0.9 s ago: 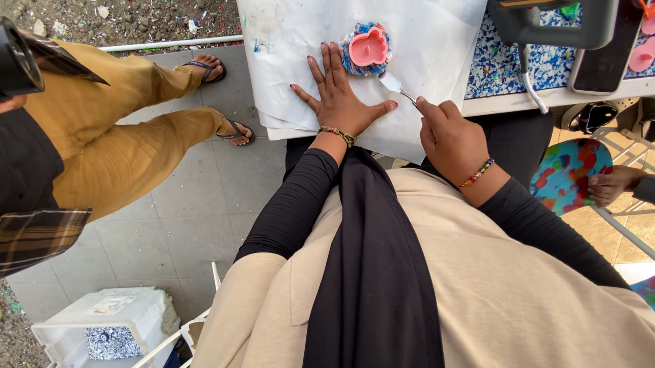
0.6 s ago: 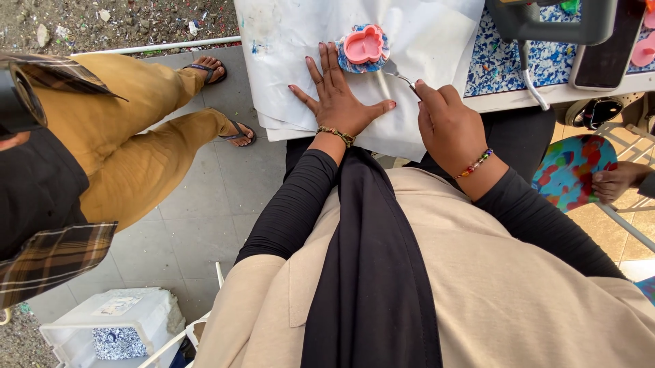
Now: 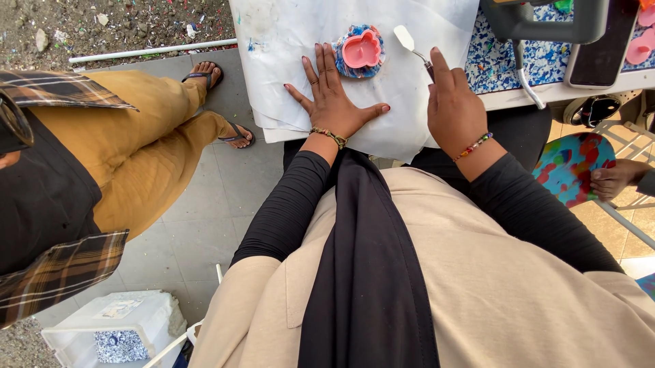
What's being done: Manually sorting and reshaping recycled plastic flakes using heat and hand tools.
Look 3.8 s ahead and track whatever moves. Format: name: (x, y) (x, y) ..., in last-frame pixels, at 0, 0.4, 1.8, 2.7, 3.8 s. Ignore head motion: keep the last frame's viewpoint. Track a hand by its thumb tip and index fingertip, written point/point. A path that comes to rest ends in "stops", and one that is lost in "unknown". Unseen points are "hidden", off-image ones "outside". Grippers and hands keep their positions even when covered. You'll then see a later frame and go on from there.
metal palette knife with dark handle: (421, 56) (414, 75) (394, 56) (400, 61) (403, 62)
left hand: (390, 112)/(323, 48) (391, 113)/(324, 47) (405, 120)/(414, 83) outside (387, 13)/outside
right hand: (432, 88)/(435, 53) (432, 104)/(421, 72) (412, 75)/(406, 58) (418, 81)/(410, 62) (422, 78)/(413, 60)

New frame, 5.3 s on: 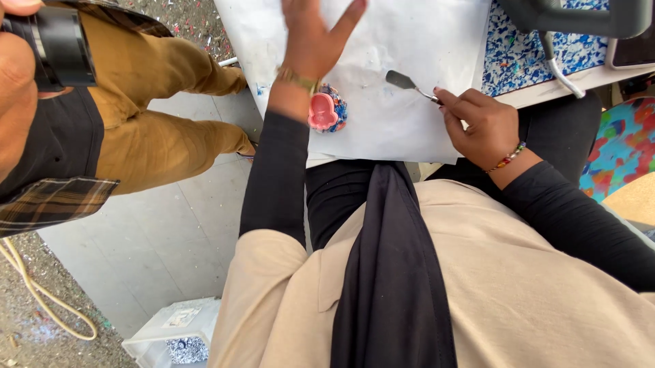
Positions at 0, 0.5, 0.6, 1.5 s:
metal palette knife with dark handle: (422, 93) (428, 98) (430, 100) (420, 147)
multicolored plastic disc with embedded pink cutter: (324, 109) (325, 108) (325, 109) (371, 110)
right hand: (442, 114)/(432, 98) (448, 115)/(440, 98) (449, 116)/(442, 99) (450, 154)/(450, 138)

